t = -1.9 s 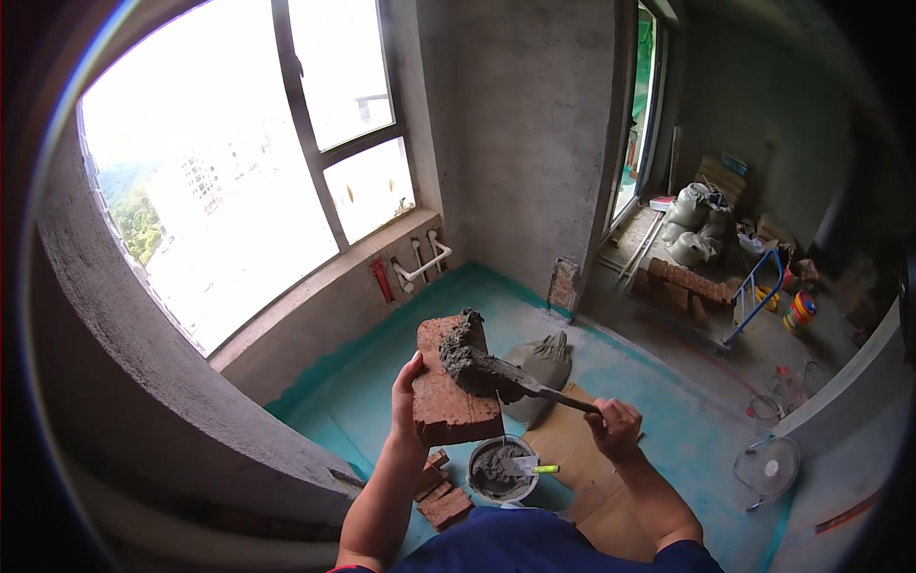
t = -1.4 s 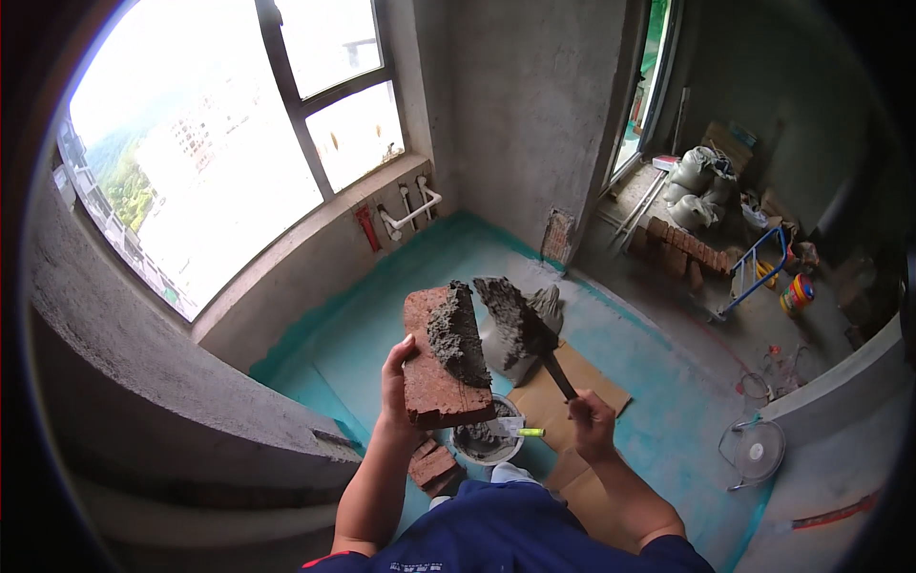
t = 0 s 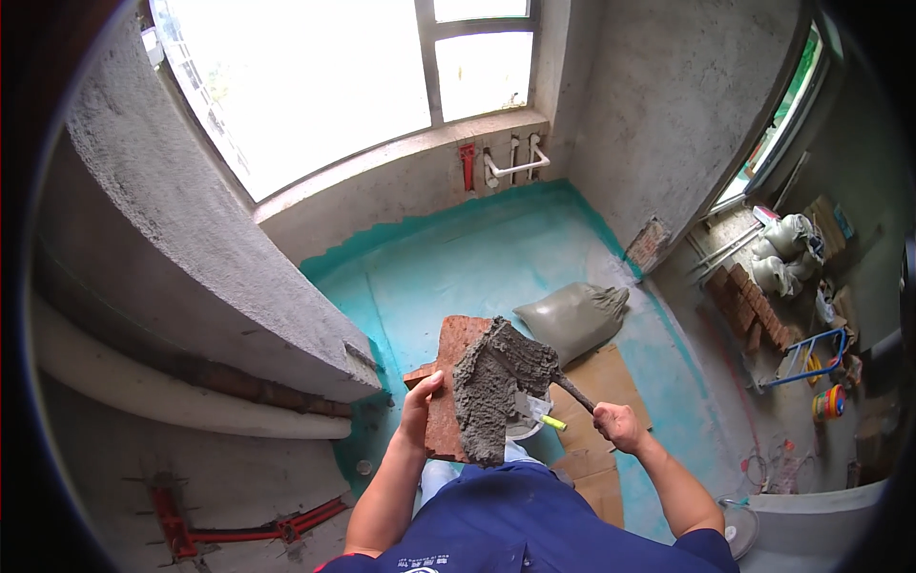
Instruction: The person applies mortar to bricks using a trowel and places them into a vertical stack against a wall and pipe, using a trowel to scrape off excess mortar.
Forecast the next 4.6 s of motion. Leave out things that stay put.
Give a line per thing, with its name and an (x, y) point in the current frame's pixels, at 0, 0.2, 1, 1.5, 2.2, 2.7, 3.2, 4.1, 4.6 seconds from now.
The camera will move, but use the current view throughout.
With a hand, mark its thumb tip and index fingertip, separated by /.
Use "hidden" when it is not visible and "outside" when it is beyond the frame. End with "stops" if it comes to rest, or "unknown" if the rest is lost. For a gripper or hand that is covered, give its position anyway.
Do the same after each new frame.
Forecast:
red clay brick: (468, 390) (462, 390) (454, 408) (455, 396) (432, 412) (424, 423) (318, 362) (152, 359) (146, 333)
long-handled metal brick trowel: (552, 374) (567, 364) (536, 364) (528, 405) (483, 332) (391, 317) (377, 285) (315, 338) (230, 307)
left hand: (435, 377)/(460, 370) (435, 376)/(465, 370) (432, 393)/(457, 392) (427, 380)/(454, 372) (386, 401)/(416, 379) (358, 405)/(394, 392) (311, 403)/(239, 371) (125, 359)/(108, 345) (130, 317)/(103, 311)
right hand: (597, 408)/(599, 426) (610, 403)/(610, 424) (580, 395)/(589, 423) (567, 436)/(565, 465) (515, 365)/(497, 377) (460, 358)/(421, 376) (408, 329)/(385, 333) (254, 377)/(262, 398) (202, 352)/(207, 365)

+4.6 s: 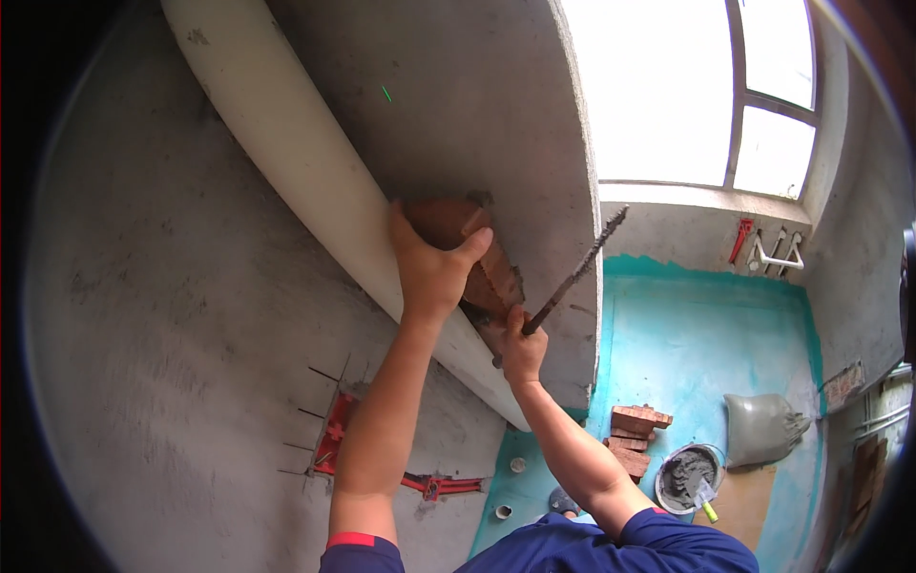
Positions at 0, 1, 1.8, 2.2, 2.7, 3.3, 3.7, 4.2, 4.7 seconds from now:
red clay brick: (465, 255) (466, 279) (466, 295) (471, 291) (464, 288) stops
long-handled metal brick trowel: (570, 281) (538, 297) (538, 310) (610, 427) (580, 410) (515, 348) (519, 393) (536, 336) (531, 332)
left hand: (483, 232)/(423, 202) (460, 241)/(443, 244) (457, 256)/(440, 265) (449, 252)/(443, 260) (458, 259)/(443, 249) stops
right hand: (515, 306)/(502, 319) (487, 311)/(484, 334) (497, 331)/(501, 340) (610, 461)/(615, 468) (586, 460)/(584, 459) (528, 403)/(532, 411) (568, 412)/(578, 403) (589, 360)/(603, 353) (588, 348)/(604, 341)

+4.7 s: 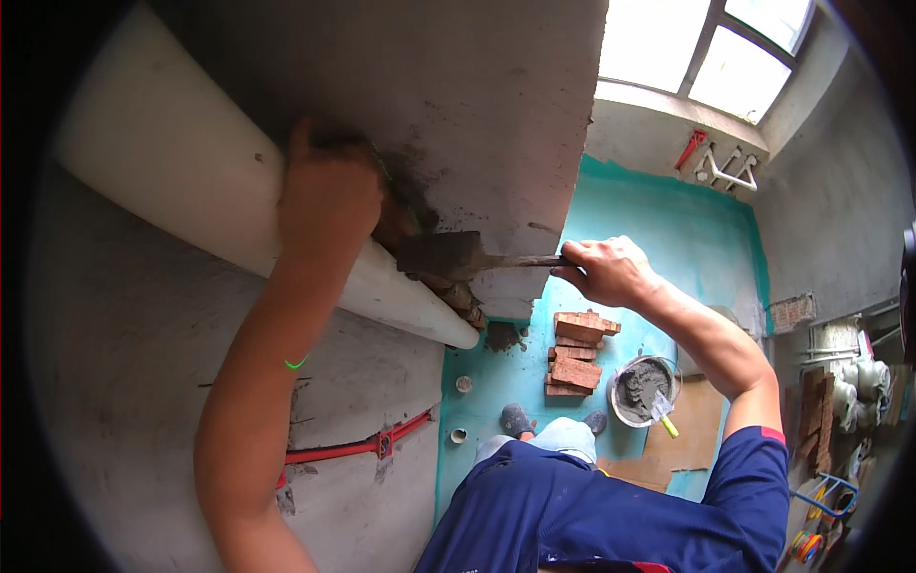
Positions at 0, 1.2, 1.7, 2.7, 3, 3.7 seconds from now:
long-handled metal brick trowel: (479, 261) (455, 305) (460, 294) (542, 336) (565, 417) (516, 435)
left hand: (365, 177)/(351, 169) (376, 185)/(351, 176) (367, 189)/(342, 177) (461, 475)/(457, 476) (501, 489)/(494, 490) (518, 438)/(519, 442)
right hand: (558, 280)/(578, 271) (456, 353)/(445, 383) (472, 359)/(466, 393) (570, 385)/(572, 396) (574, 434)/(577, 447) (599, 438)/(603, 435)

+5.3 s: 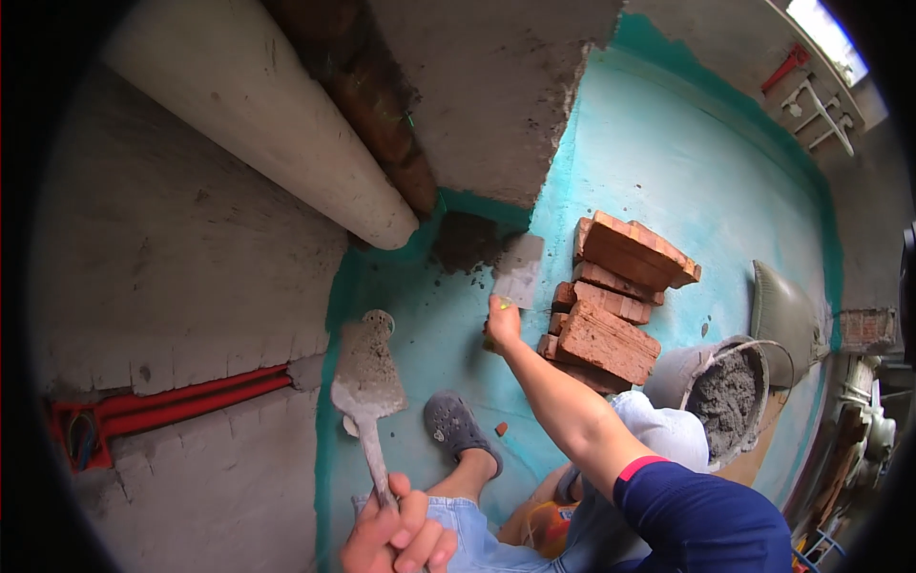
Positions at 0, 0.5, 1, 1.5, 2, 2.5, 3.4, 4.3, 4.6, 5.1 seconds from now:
red clay brick: (608, 344) (608, 344) (608, 344) (608, 344) (608, 344) (608, 344) (559, 327) (572, 330) (564, 327) (546, 325)
long-handled metal brick trowel: hidden hidden (334, 434) (383, 447) (374, 433) (446, 420) hidden (658, 393) (650, 401) (644, 407)
scraper with lime-green handle: (512, 285) (449, 281) (458, 305) (650, 307) (646, 343) (725, 451) stops
right hand: (488, 297)/(492, 310) (429, 287)/(435, 291) (454, 322)/(456, 327) (669, 345)/(666, 346) (654, 385)/(670, 367) (742, 455)/(750, 445) (658, 469)/(654, 461) (661, 442)/(659, 441) (661, 458)/(657, 457) (649, 468)/(652, 471)

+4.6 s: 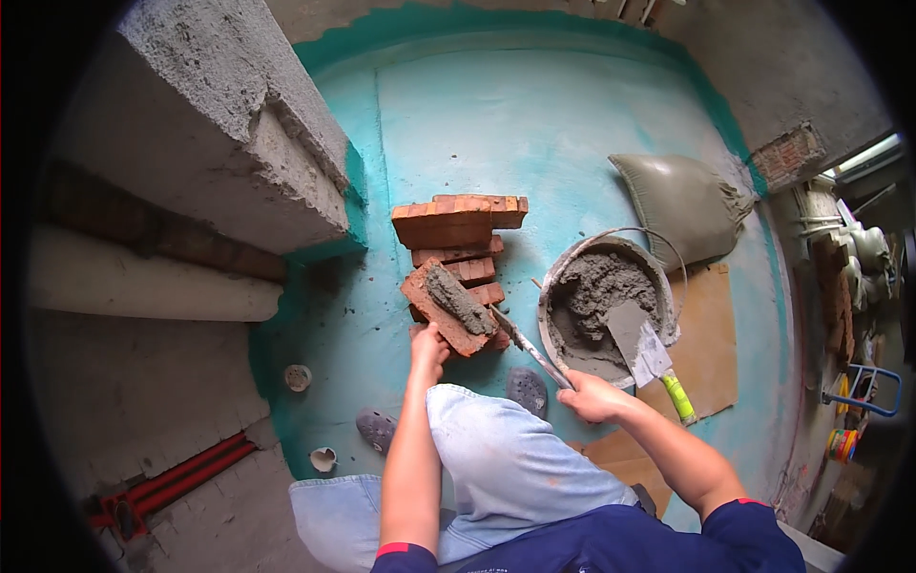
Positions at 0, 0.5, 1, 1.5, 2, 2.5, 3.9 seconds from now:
red clay brick: (449, 307) (441, 309) (426, 305) (500, 357) (667, 396) (646, 359) (644, 311)
long-handled metal brick trowel: (524, 344) (514, 352) (541, 349) (662, 334) (724, 364) (700, 398) (727, 355)
left hand: (432, 321)/(436, 322) (414, 316)/(421, 320) (382, 318)/(402, 308) (385, 357)/(421, 304) (610, 366)/(625, 340) (595, 324)/(634, 320) (590, 289)/(617, 274)
right hand: (560, 394)/(563, 393) (550, 408)/(556, 409) (578, 418)/(580, 420) (679, 422)/(670, 428) (769, 416)/(758, 432) (761, 459)/(758, 466) (747, 465)/(737, 460)

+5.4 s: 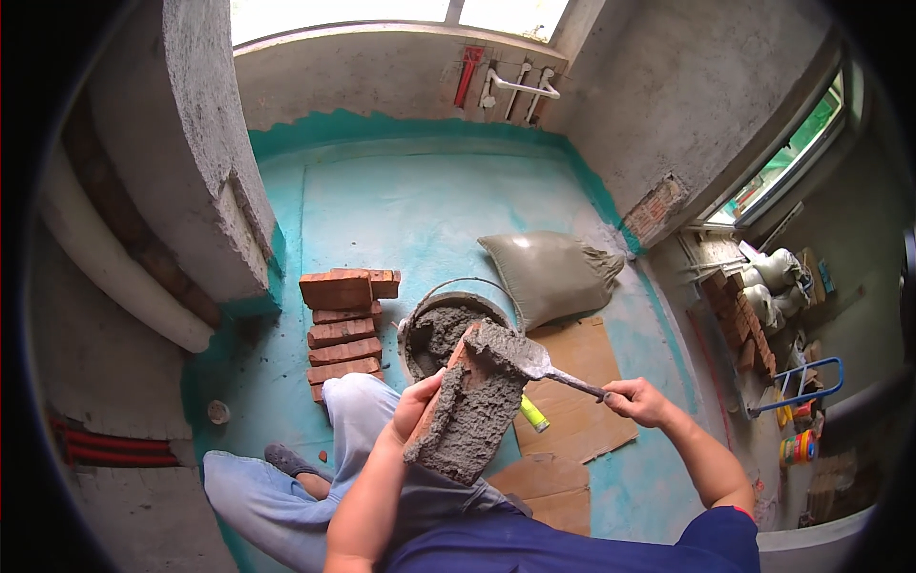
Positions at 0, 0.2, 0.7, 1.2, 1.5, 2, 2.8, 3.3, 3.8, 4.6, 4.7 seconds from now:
red clay brick: (465, 407) (467, 412) (464, 412) (466, 412) (474, 404) (470, 411) (423, 410) (233, 362) (215, 365) (89, 286) hidden
long-handled metal brick trowel: (545, 371) (546, 373) (546, 363) (544, 358) (537, 406) (548, 344) (516, 335) (503, 325) (525, 345) (575, 535) (528, 462)
left hand: (440, 370)/(474, 372) (443, 377)/(473, 377) (443, 379)/(474, 380) (451, 380)/(481, 382) (458, 373)/(487, 372) (454, 384)/(482, 386) (382, 384)/(415, 385) (216, 351)/(265, 334) (208, 360)/(241, 348) (90, 271)/(136, 279) (105, 225)/(155, 243)
right hand: (605, 399)/(600, 402) (598, 404)/(595, 401) (611, 375)/(610, 369) (604, 375)/(603, 371) (595, 412)/(595, 404) (602, 375)/(601, 373) (544, 387)/(539, 405) (501, 392)/(511, 407) (529, 413)/(547, 428) outside (511, 571)/outside

